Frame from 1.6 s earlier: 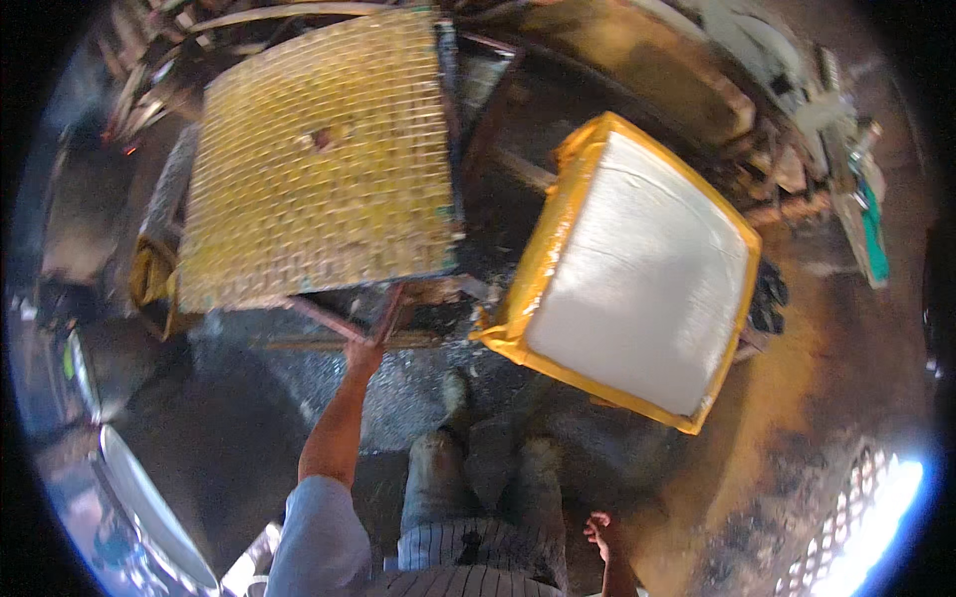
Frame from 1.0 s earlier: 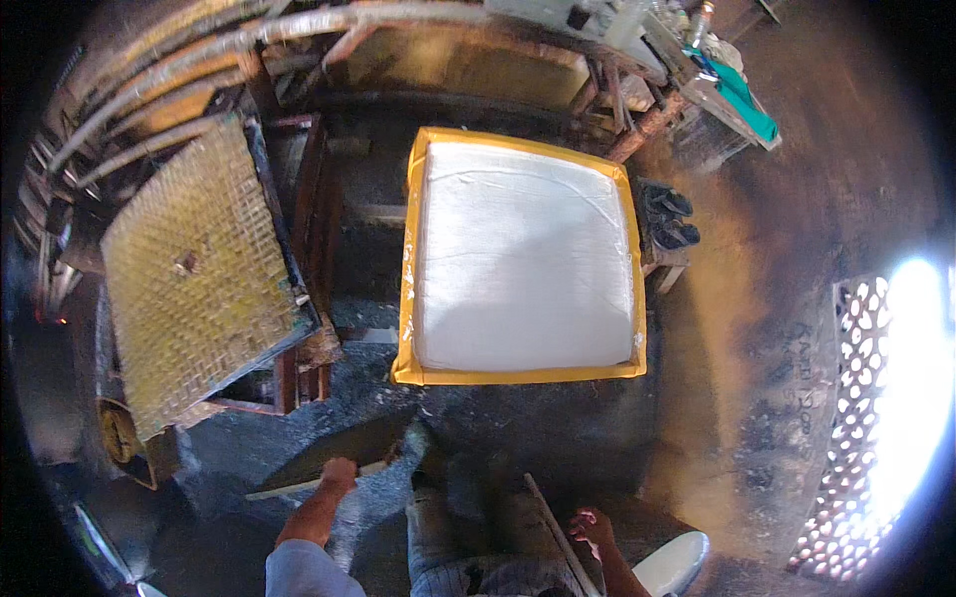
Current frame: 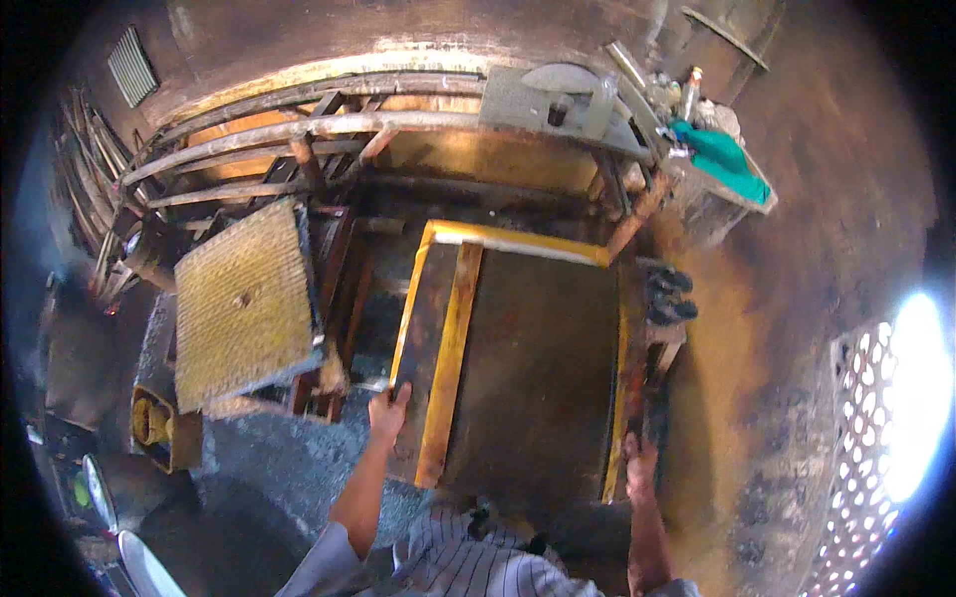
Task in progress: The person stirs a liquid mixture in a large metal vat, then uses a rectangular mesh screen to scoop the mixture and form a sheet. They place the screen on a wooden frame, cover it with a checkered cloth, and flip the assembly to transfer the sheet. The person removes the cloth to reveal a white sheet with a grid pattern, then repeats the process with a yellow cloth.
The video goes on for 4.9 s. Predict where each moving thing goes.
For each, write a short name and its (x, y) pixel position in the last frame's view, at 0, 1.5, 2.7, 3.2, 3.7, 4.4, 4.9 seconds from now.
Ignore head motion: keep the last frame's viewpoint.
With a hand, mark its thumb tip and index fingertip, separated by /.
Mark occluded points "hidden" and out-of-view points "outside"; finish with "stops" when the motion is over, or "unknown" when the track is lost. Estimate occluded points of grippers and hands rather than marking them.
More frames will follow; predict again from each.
dark flat board with wooden battens: (520, 370) (510, 325) (488, 335) (488, 335) (545, 341) (576, 369) (578, 381)
yellow cloth: (500, 239) (500, 239) (463, 344) (430, 297) (473, 319) (502, 341) (517, 338)
wooden mould tray with grid bottom: hidden hidden hidden (406, 318) (419, 303) (434, 310) (436, 323)
left hand: (407, 382)/(398, 390) (462, 335)/(444, 310) (422, 421)/(426, 422) (398, 420)/(399, 424) (439, 359)/(416, 345) (450, 349)/(430, 366) (572, 369)/(554, 342)
right hand: (631, 433)/(628, 437) (568, 356)/(576, 340) (430, 265)/(435, 261) (460, 182)/(463, 187) (604, 337)/(616, 330) (629, 442)/(630, 436) (654, 429)/(637, 431)

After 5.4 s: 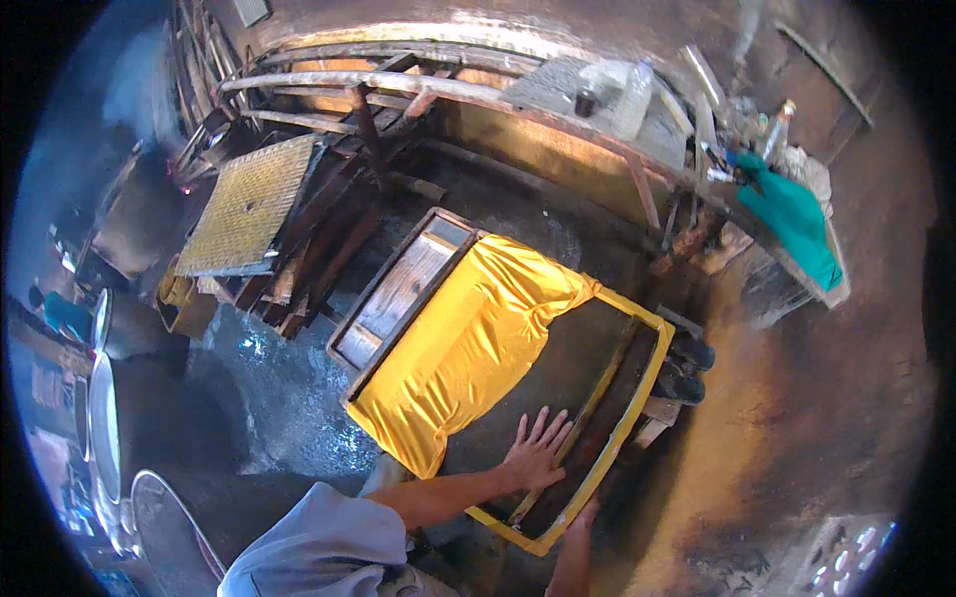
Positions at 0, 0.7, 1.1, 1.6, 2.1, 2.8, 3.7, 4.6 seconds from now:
yellow cloth: (456, 346) (330, 286) (343, 387) (369, 404) (286, 384) (359, 338) stops
wooden mould tray with grid bottom: (403, 291) (370, 246) (387, 299) (394, 325) (394, 325) (413, 319) (398, 313) (150, 167)
left hand: (568, 469)/(570, 421) (343, 317)/(374, 307) (323, 398)/(340, 394) (366, 406)/(366, 382) (285, 396)/(281, 386) (323, 340)/(328, 346) (310, 324)/(314, 333) (200, 236)/(222, 240)
right hand: (596, 485)/(581, 478) (267, 321)/(293, 295) (346, 410)/(349, 393) (457, 477)/(473, 462) (412, 422)/(414, 415) (536, 376)/(555, 383) (533, 400)/(528, 403) (134, 136)/(149, 125)

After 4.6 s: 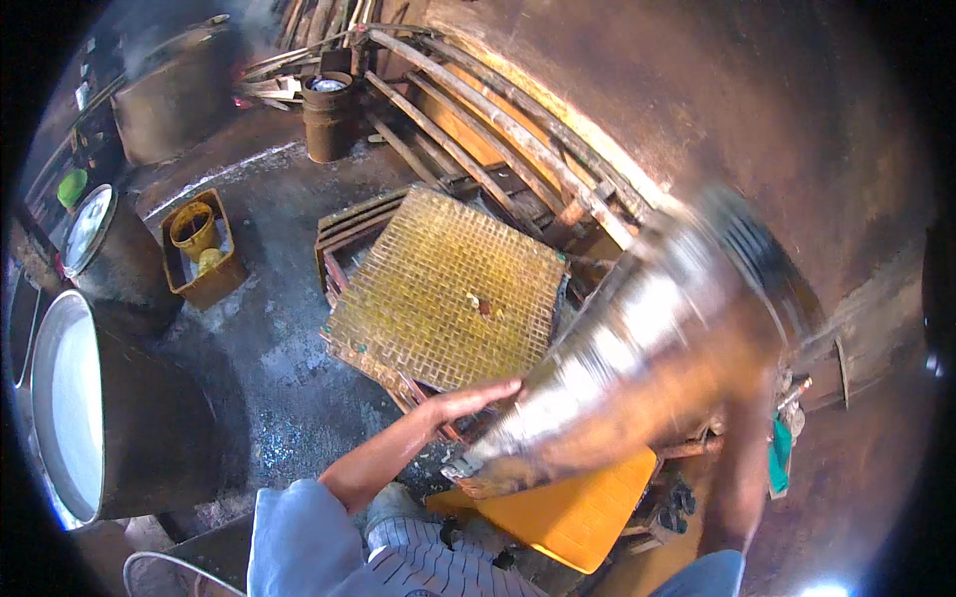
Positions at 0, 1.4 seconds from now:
wooden mould tray with grid bottom: (650, 351) (534, 308)
left hand: (516, 379)/(525, 387) (466, 408)/(438, 373)
right hand: (719, 340)/(722, 337) (580, 543)/(580, 536)

